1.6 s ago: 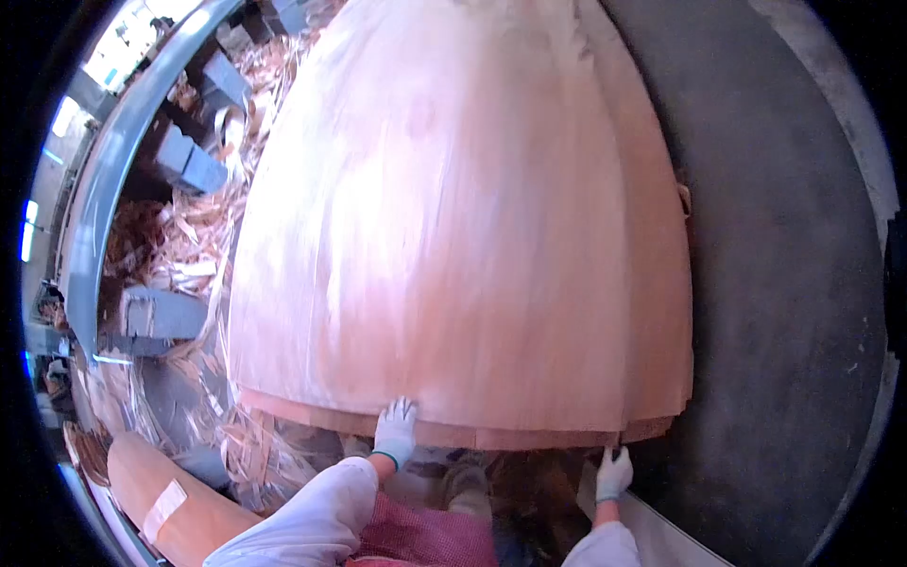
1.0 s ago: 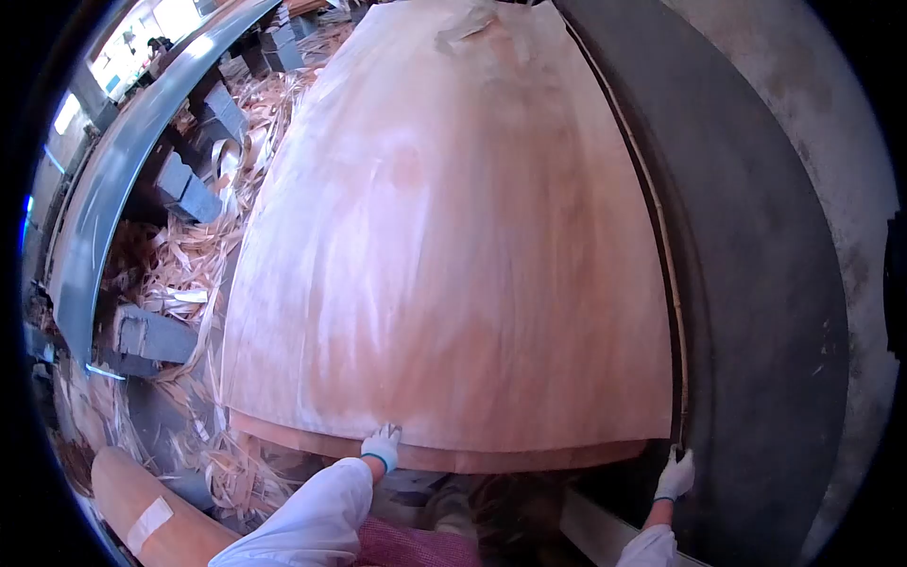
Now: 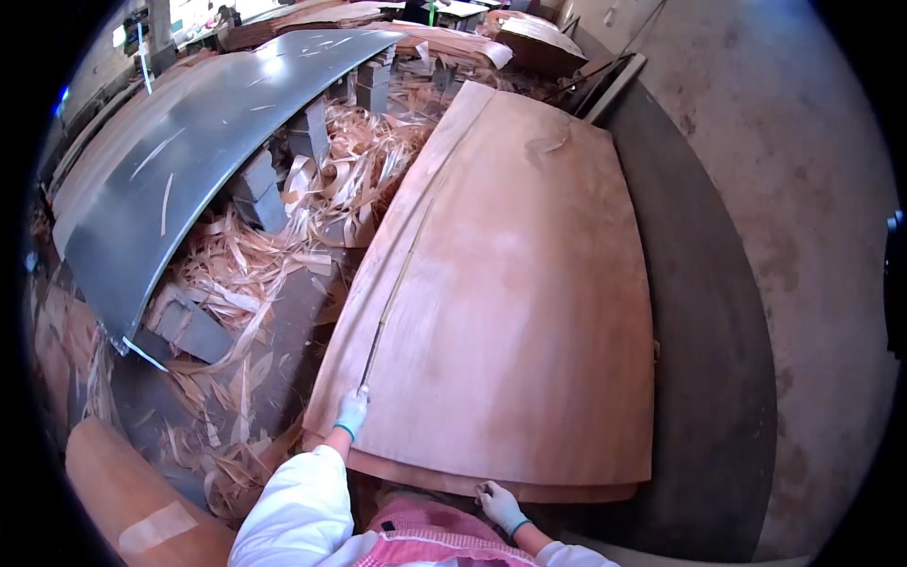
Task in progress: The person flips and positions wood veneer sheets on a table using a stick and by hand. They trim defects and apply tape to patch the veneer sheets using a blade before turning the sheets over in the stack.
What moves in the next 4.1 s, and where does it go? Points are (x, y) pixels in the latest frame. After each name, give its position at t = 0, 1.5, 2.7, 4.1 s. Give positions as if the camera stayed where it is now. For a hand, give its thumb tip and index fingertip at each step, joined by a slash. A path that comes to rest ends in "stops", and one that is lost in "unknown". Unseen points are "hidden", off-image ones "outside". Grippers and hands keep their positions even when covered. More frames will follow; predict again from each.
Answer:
long thin bamboo stick: (408, 255) (339, 430) (137, 416) (52, 237)
left hand: (366, 384)/(368, 398) outside (111, 463)/(109, 464) unknown
right hand: (477, 488)/(480, 488) (326, 442)/(327, 446) (151, 388)/(152, 400) (51, 250)/(52, 250)

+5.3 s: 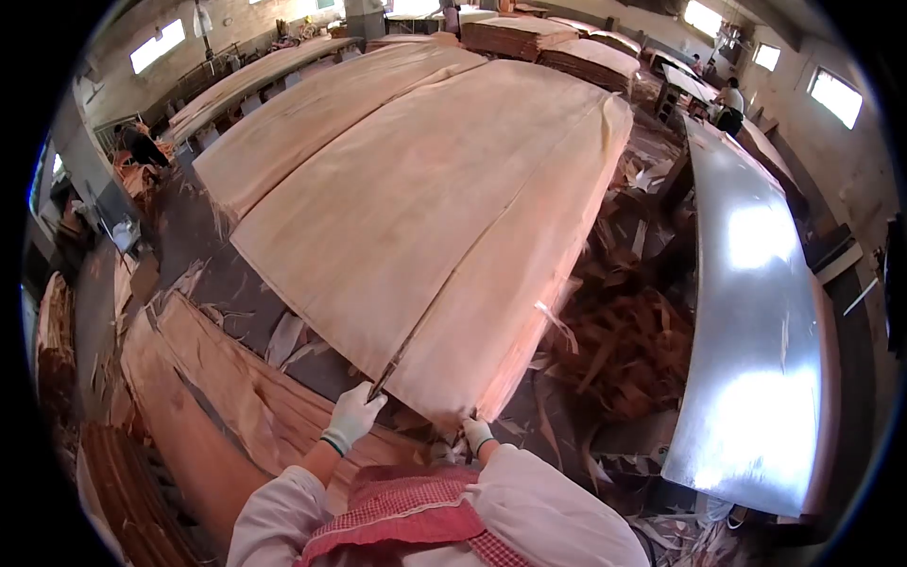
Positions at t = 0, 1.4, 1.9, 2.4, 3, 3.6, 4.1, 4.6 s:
large pale veneer sheet with holes: (432, 213) (388, 186) (440, 220) (562, 271) (690, 290) (713, 316) (728, 334) (735, 324)
small dark blade: hidden (363, 301) (487, 398) (687, 524) (799, 469) hidden hidden (800, 479)
left hand: (385, 397)/(374, 398) (319, 350)/(325, 354) (280, 354)/(284, 341) (349, 361)/(348, 354) (601, 372)/(603, 373) unknown
right hand: (460, 414)/(460, 417) (354, 297)/(365, 304) (468, 389)/(465, 393) (677, 520)/(674, 526) (795, 466)/(796, 471) unknown

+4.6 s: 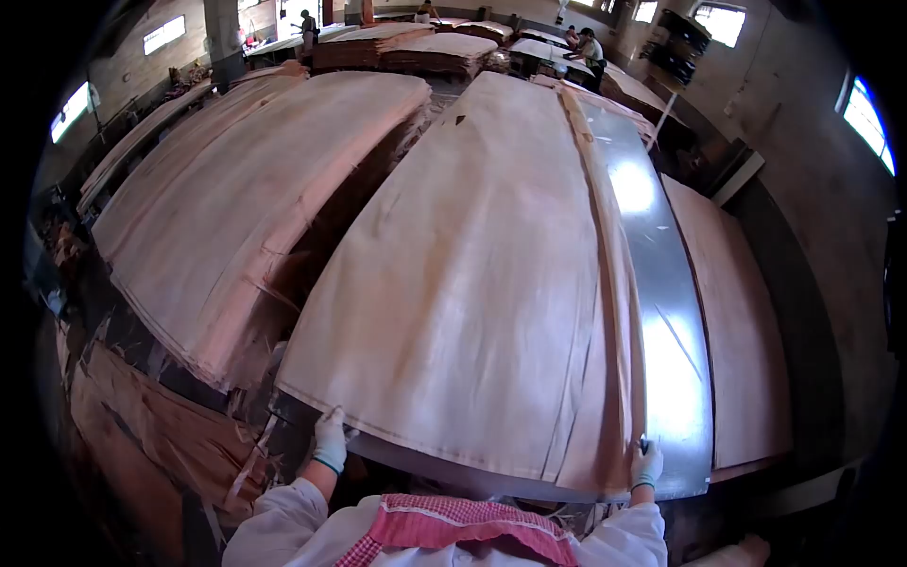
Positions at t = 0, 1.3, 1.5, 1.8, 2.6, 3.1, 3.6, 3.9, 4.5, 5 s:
long thin bamboo stick: hidden (666, 511) (671, 506) (671, 504) (584, 279) (534, 164) stops
large pale veneer sheet with holes: (482, 248) (560, 261) (549, 259) (553, 260) (486, 230) stops
small dark blade: (643, 445) (658, 533) (664, 522) (664, 519) (536, 463) outside outside outside outside outside
left hand: (339, 410)/(341, 407) (347, 410)/(348, 412) (351, 412)/(351, 415) (353, 429)/(354, 432) (506, 403)/(511, 410) (581, 429)/(580, 417) outside outside outside outside
right hand: (637, 448)/(646, 449) (656, 531)/(660, 533) (660, 524)/(665, 526) (662, 521)/(668, 524) (544, 477)/(545, 463) outside unknown

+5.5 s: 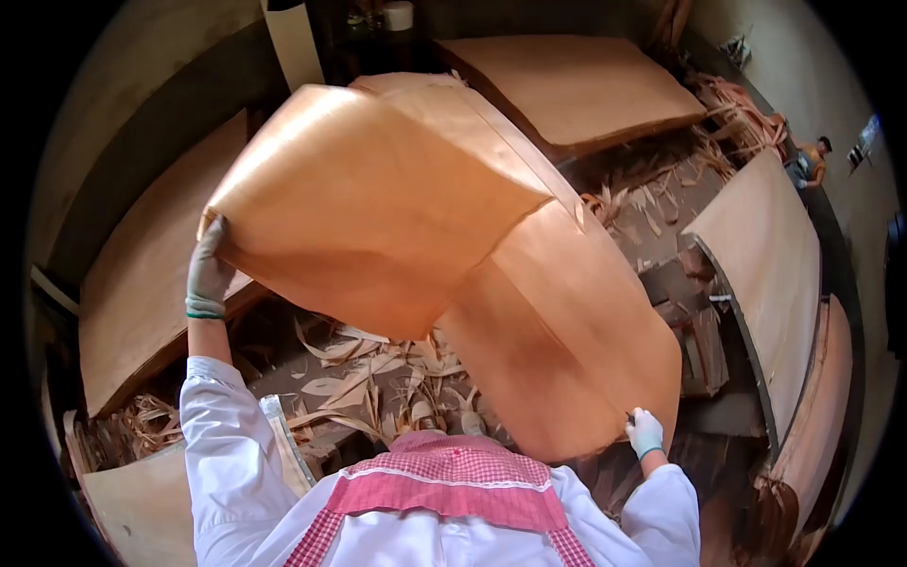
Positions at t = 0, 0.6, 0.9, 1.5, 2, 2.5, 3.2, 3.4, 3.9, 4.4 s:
narrow split orange veneer piece: (368, 213) (292, 170) (159, 172) hidden hidden hidden hidden hidden hidden hidden
small dark blade: (631, 418) (453, 270) (408, 217) (289, 229) (220, 241) (153, 304) (106, 365) (106, 367) (91, 384) (88, 424)
left hand: (223, 222)/(228, 204) (142, 149)/(149, 138) (84, 124)/(88, 118) unknown
right hand: (627, 419)/(633, 414) (450, 272)/(457, 255) (406, 222)/(409, 206) (373, 208)/(381, 202) (225, 248)/(230, 245) (179, 283)/(183, 279) (107, 367)/(109, 363) (107, 370)/(110, 366) (92, 385)/(94, 381) (89, 427)/(91, 424)

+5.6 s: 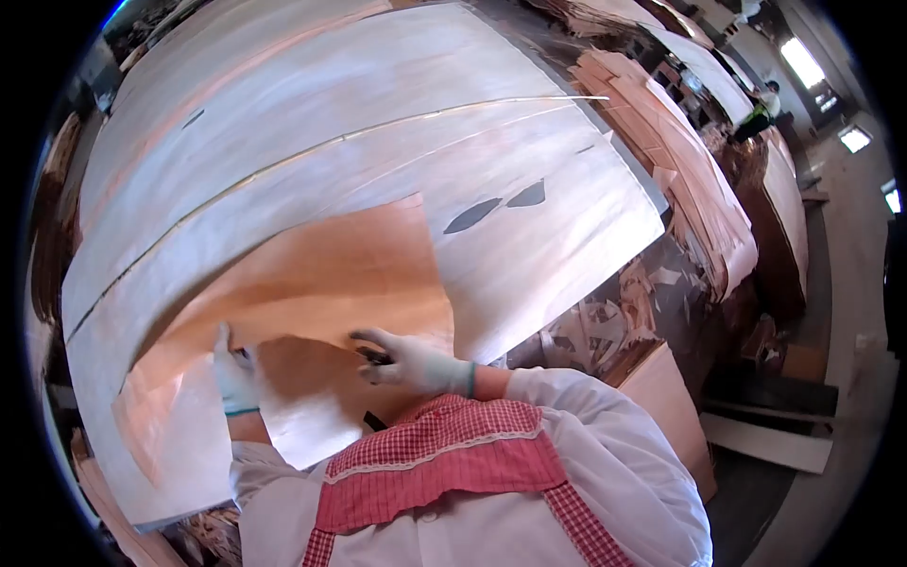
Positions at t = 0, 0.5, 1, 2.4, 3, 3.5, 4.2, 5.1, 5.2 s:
narrow split orange veneer piece: (298, 283) (264, 203) (307, 277) (383, 295) (371, 309) (369, 309) (400, 260) (332, 314) (330, 315)
small dark blade: (373, 356) (419, 187) (552, 169) (599, 256) (597, 253) (598, 254) (596, 235) (464, 226) (464, 225)
left hand: (224, 326)/(228, 318) (217, 238)/(228, 223) (281, 360)/(293, 341) (278, 417)/(276, 425) (250, 310)/(246, 304) (265, 320)/(258, 314) (373, 267)/(352, 246) (272, 404)/(255, 406) (261, 401)/(248, 404)
right hand: (371, 367)/(363, 331) (411, 135)/(397, 131) (541, 124)/(551, 124) (590, 233)/(591, 231) (587, 235)/(590, 228) (589, 237)/(594, 228) (585, 234)/(590, 231) (456, 232)/(466, 231) (457, 229)/(466, 229)

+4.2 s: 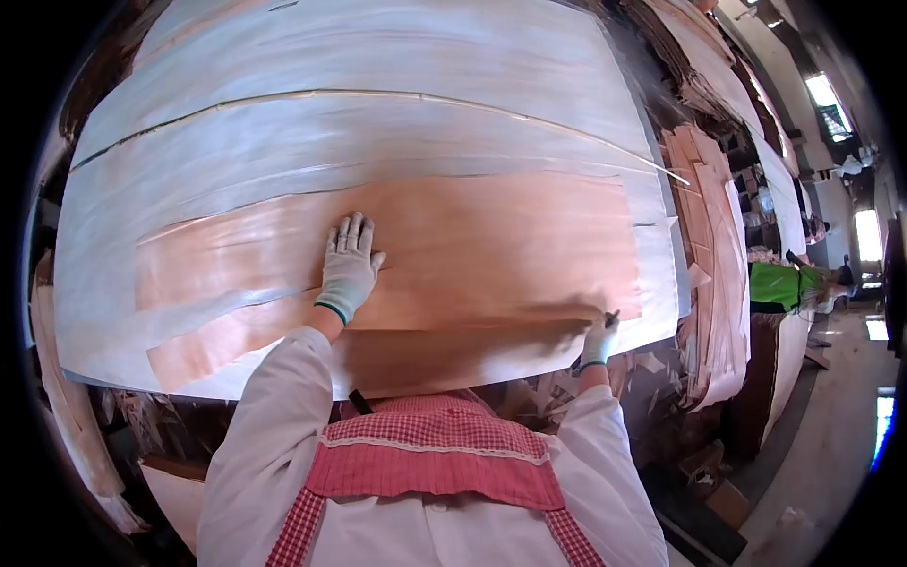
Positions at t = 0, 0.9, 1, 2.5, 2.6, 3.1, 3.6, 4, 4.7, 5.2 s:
narrow split orange veneer piece: (411, 255) (318, 283) (316, 282) (386, 259) (386, 259) (386, 259) (386, 259) (282, 279) (369, 279) (369, 279)
small dark blade: (611, 319) (490, 255) (491, 253) (322, 285) (370, 295) (512, 298) (539, 254) (474, 197) (303, 208) (451, 194)
left hand: (380, 253)/(368, 222) (226, 340)/(210, 334) (217, 333)/(204, 328) (233, 268)/(222, 248) (278, 266)/(272, 241) (463, 252)/(462, 229) (464, 255)/(460, 232) (205, 244)/(189, 237) (197, 252)/(178, 242) (404, 211)/(390, 185)
right hand: (601, 313)/(607, 311) (480, 257)/(489, 259) (481, 255)/(491, 257) (332, 294)/(342, 288) (376, 299)/(385, 296) (533, 296)/(535, 295) (538, 252)/(538, 239) (466, 207)/(468, 200) (298, 210)/(304, 205) (468, 193)/(474, 187)

